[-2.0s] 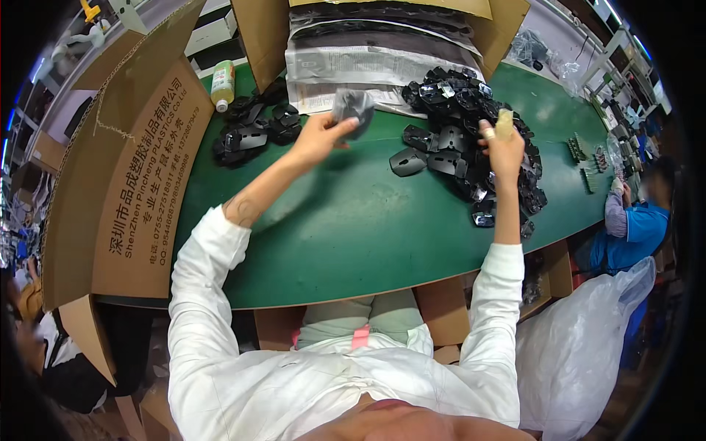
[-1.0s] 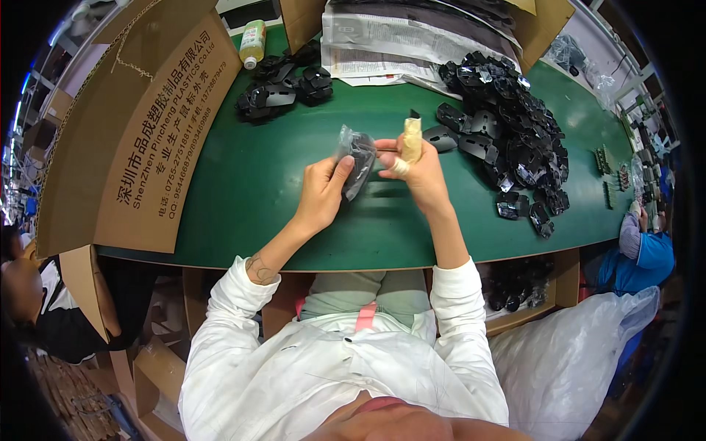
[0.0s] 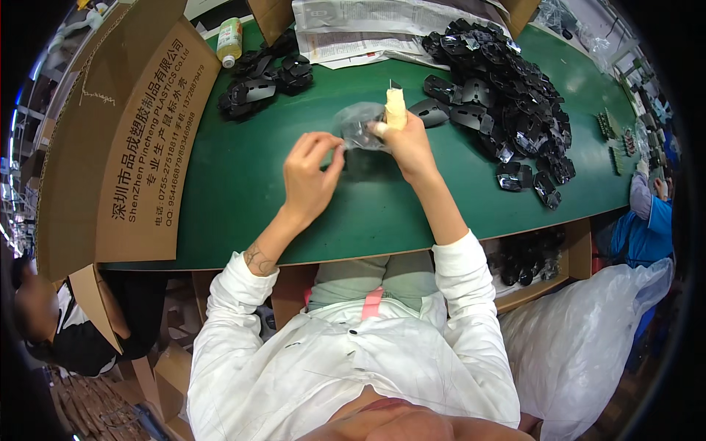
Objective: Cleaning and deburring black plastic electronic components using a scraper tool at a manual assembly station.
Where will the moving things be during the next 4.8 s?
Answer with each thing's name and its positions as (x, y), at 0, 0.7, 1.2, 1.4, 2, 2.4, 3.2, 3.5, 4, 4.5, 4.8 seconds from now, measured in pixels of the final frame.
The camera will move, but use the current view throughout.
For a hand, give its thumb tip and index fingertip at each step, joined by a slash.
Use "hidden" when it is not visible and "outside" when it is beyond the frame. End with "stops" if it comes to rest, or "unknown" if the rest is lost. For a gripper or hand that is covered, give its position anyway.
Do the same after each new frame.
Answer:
tape-wrapped scraper blade: (395, 108) (411, 94) (395, 98) (412, 94) (422, 92) (432, 96) (449, 97) stops
clear plastic bag: (361, 126) (326, 99) (356, 136) (333, 97) (321, 64) (340, 80) hidden hidden hidden hidden (332, 92)
left hand: (338, 156)/(338, 148) (317, 71)/(324, 80) (355, 108)/(357, 109) (327, 86)/(324, 79) (306, 45)/(289, 29) (365, 42)/(371, 37) (407, 46)/(409, 38) (394, 46)/(400, 39) (416, 47)/(414, 42) (396, 42)/(393, 42) (370, 39)/(370, 55)
right hand: (374, 129)/(375, 119) (375, 105)/(381, 97) (370, 116)/(375, 101) (382, 107)/(387, 96) (397, 104)/(400, 98) (406, 103)/(412, 99) (419, 98)/(428, 96) unknown

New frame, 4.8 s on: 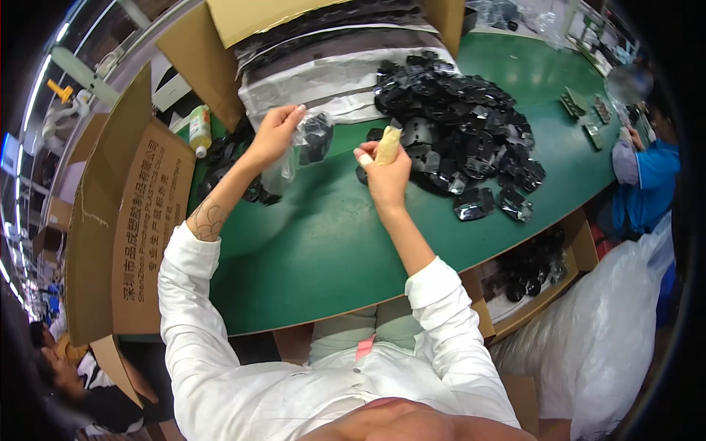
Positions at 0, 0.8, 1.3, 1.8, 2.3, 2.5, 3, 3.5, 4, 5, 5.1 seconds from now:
tape-wrapped scraper blade: (388, 144) (371, 145) (373, 142) (365, 144) (359, 148) (356, 150) (392, 143) (396, 148) (390, 148) (414, 140) (413, 140)
clear plastic bag: (279, 171) (260, 201) (234, 196) (209, 190) (224, 186) (213, 162) hidden hidden hidden (283, 170) (285, 168)
clear plastic bag: (313, 136) (327, 176) (292, 147) (246, 147) (235, 153) (210, 119) hidden hidden hidden hidden hidden
clear plastic bag: hidden hidden hidden hidden hidden hidden hidden hidden hidden (346, 170) (329, 156)
black plastic mouse shell: hidden hidden (313, 144) (293, 219) (343, 263) stops
left hand: (300, 112)/(304, 126) (318, 192)/(314, 187) (262, 132)/(263, 132) (213, 128)/(213, 140) (206, 136)/(202, 150) (184, 131)/(182, 145) (354, 103)/(357, 95) (388, 74)/(385, 66) (369, 80)/(368, 77) (348, 174)/(352, 156) (348, 173)/(351, 159)
right hand: (359, 154)/(367, 151) (341, 158)/(357, 160) (347, 154)/(354, 156) (341, 160)/(348, 159) (337, 166)/(345, 162) (336, 168)/(343, 163) (367, 149)/(374, 150) (368, 151)/(375, 152) (363, 153)/(370, 154) (386, 140)/(393, 142) (387, 139)/(393, 142)

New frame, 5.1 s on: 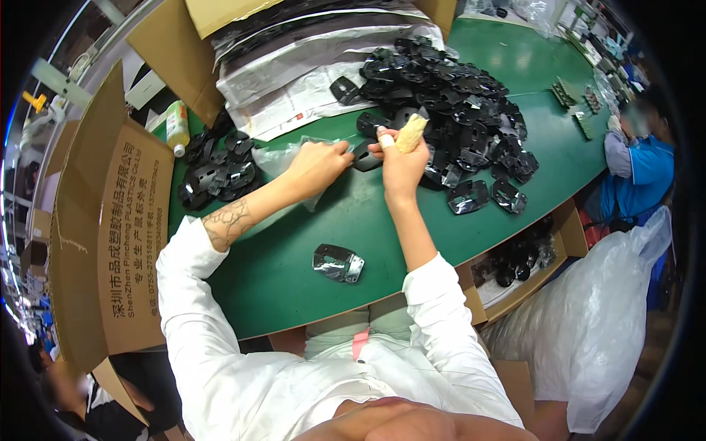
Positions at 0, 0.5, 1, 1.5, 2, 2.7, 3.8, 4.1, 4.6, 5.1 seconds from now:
tape-wrapped scraper blade: (410, 133) (404, 131) (395, 132) (393, 133) (461, 162) (466, 160) (377, 141) (379, 139) (360, 144) (359, 145)
clear plastic bag: (274, 162) (261, 132) (247, 151) (344, 66) (407, 26) (421, 47) (287, 223) (284, 247) (237, 205) (212, 177)
clear plastic bag: (320, 149) (283, 101) (265, 126) (259, 94) hidden hidden hidden hidden hidden hidden
clear plastic bag: hidden hidden hidden hidden hidden (456, 19) (326, 161) (337, 160) (300, 158) (258, 128)
left hand: (340, 166)/(343, 152) (272, 86)/(276, 85) (261, 114)/(267, 115) (231, 67)/(231, 74) (456, 39)/(458, 36) (440, 29)/(437, 27) (310, 176)/(307, 173) (309, 183)/(313, 188) (266, 158)/(260, 165) (229, 121)/(227, 128)
right hand: (383, 132)/(389, 135) (375, 133)/(381, 137) (368, 135)/(375, 139) (365, 138)/(372, 139) (434, 135)/(441, 147) (441, 135)/(452, 149) (341, 158)/(355, 156) (345, 151)/(362, 153) (335, 160)/(346, 149) (336, 160)/(345, 148)

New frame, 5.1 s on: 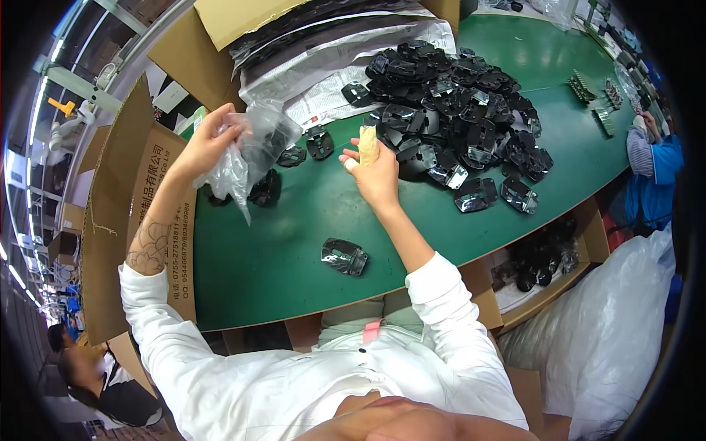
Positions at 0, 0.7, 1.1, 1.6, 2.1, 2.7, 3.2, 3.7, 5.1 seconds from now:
tape-wrapped scraper blade: (367, 146) (354, 148) (367, 142) (360, 151) (363, 149) (461, 161) (460, 158) (448, 144) (344, 157)
clear plastic bag: (229, 176) (251, 159) (294, 182) (216, 160) (324, 75) (420, 29) (414, 29) (388, 54) (250, 229)
clear plastic bag: (270, 132) (285, 144) (314, 154) (277, 137) hidden hidden hidden hidden hidden
clear plastic bag: hidden hidden hidden hidden hidden hidden hidden (426, 50) (301, 185)
black plastic mouse shell: hidden hidden hidden hidden hidden hidden hidden (426, 57) (314, 180)
left hand: (243, 127)/(242, 134) (274, 122)/(270, 109) (303, 127)/(310, 116) (270, 126)/(258, 135) (349, 49)/(347, 45) (461, 60)/(468, 58) (460, 27)/(458, 26) (406, 3)/(398, 7) (304, 211)/(295, 213)
right hand: (345, 160)/(354, 148) (333, 164)/(342, 156) (333, 159)/(349, 155) (342, 160)/(351, 160) (348, 142)/(352, 141) (443, 130)/(450, 146) (441, 128)/(448, 145) (421, 124)/(433, 123) (331, 178)/(330, 180)

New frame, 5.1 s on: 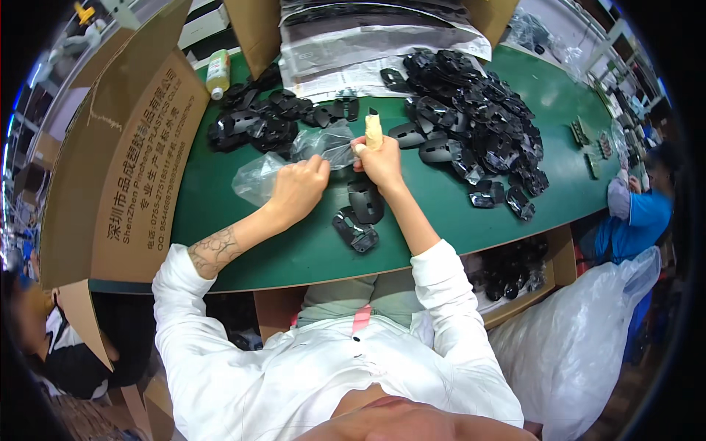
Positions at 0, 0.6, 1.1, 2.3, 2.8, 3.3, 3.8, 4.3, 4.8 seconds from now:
tape-wrapped scraper blade: (374, 131) (374, 129) (378, 128) (445, 128) (440, 130) stops
clear plastic bag: (259, 180) (206, 104) (234, 87) hidden hidden hidden (393, 55) (411, 35) (411, 25)
clear plastic bag: (325, 147) (293, 117) (303, 53) hidden hidden hidden hidden hidden hidden
black plastic mouse shell: (331, 149) (301, 138) (316, 181) stops
left hand: (323, 174)/(314, 173) (262, 90)/(260, 90) (272, 46)/(266, 54) (413, 52)/(427, 45) (420, 55)/(434, 51) (408, 57)/(415, 55) (419, 49)/(426, 45) (442, 62)/(457, 61) (446, 40)/(448, 35)
right hand: (356, 148)/(354, 149) (357, 143)/(356, 142) (360, 142)/(359, 142) (428, 117)/(431, 123) (425, 119)/(428, 126) stops

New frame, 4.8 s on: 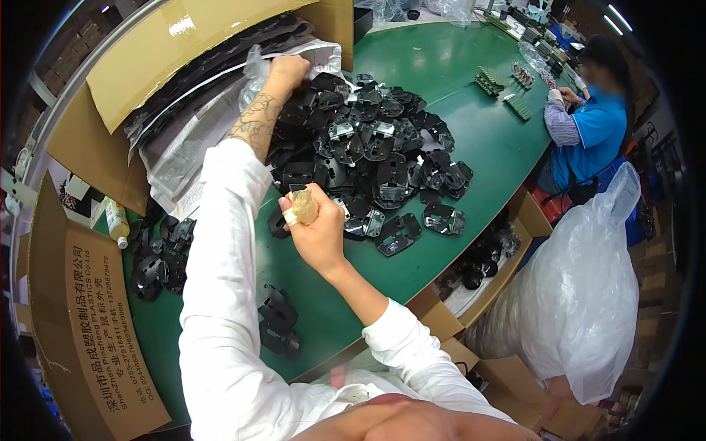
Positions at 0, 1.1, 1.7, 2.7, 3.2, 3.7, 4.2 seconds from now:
tape-wrapped scraper blade: (303, 206) (231, 266) (228, 234) (243, 221) (240, 225) (241, 226) (222, 200)
clear plastic bag: (255, 75) (205, 373) (154, 343) (107, 256) (138, 268) (142, 266) (171, 357)
clear plastic bag: hidden (213, 315) (209, 281) (135, 196) (167, 245) (168, 249) hidden
black plastic mouse shell: hidden (219, 309) (212, 278) (140, 198) (175, 238) (201, 265) (214, 302)
left hand: (297, 70)/(298, 63) (193, 320)/(198, 306) (201, 304)/(193, 309) (111, 202)/(107, 207) (148, 235)/(146, 235) (141, 235)/(142, 233) (225, 346)/(228, 348)
right hand: (284, 206)/(294, 206) (212, 290)/(218, 285) (214, 260)/(221, 261) (230, 242)/(235, 247) (228, 245)/(234, 250) (228, 246)/(233, 253) (217, 207)/(223, 199)

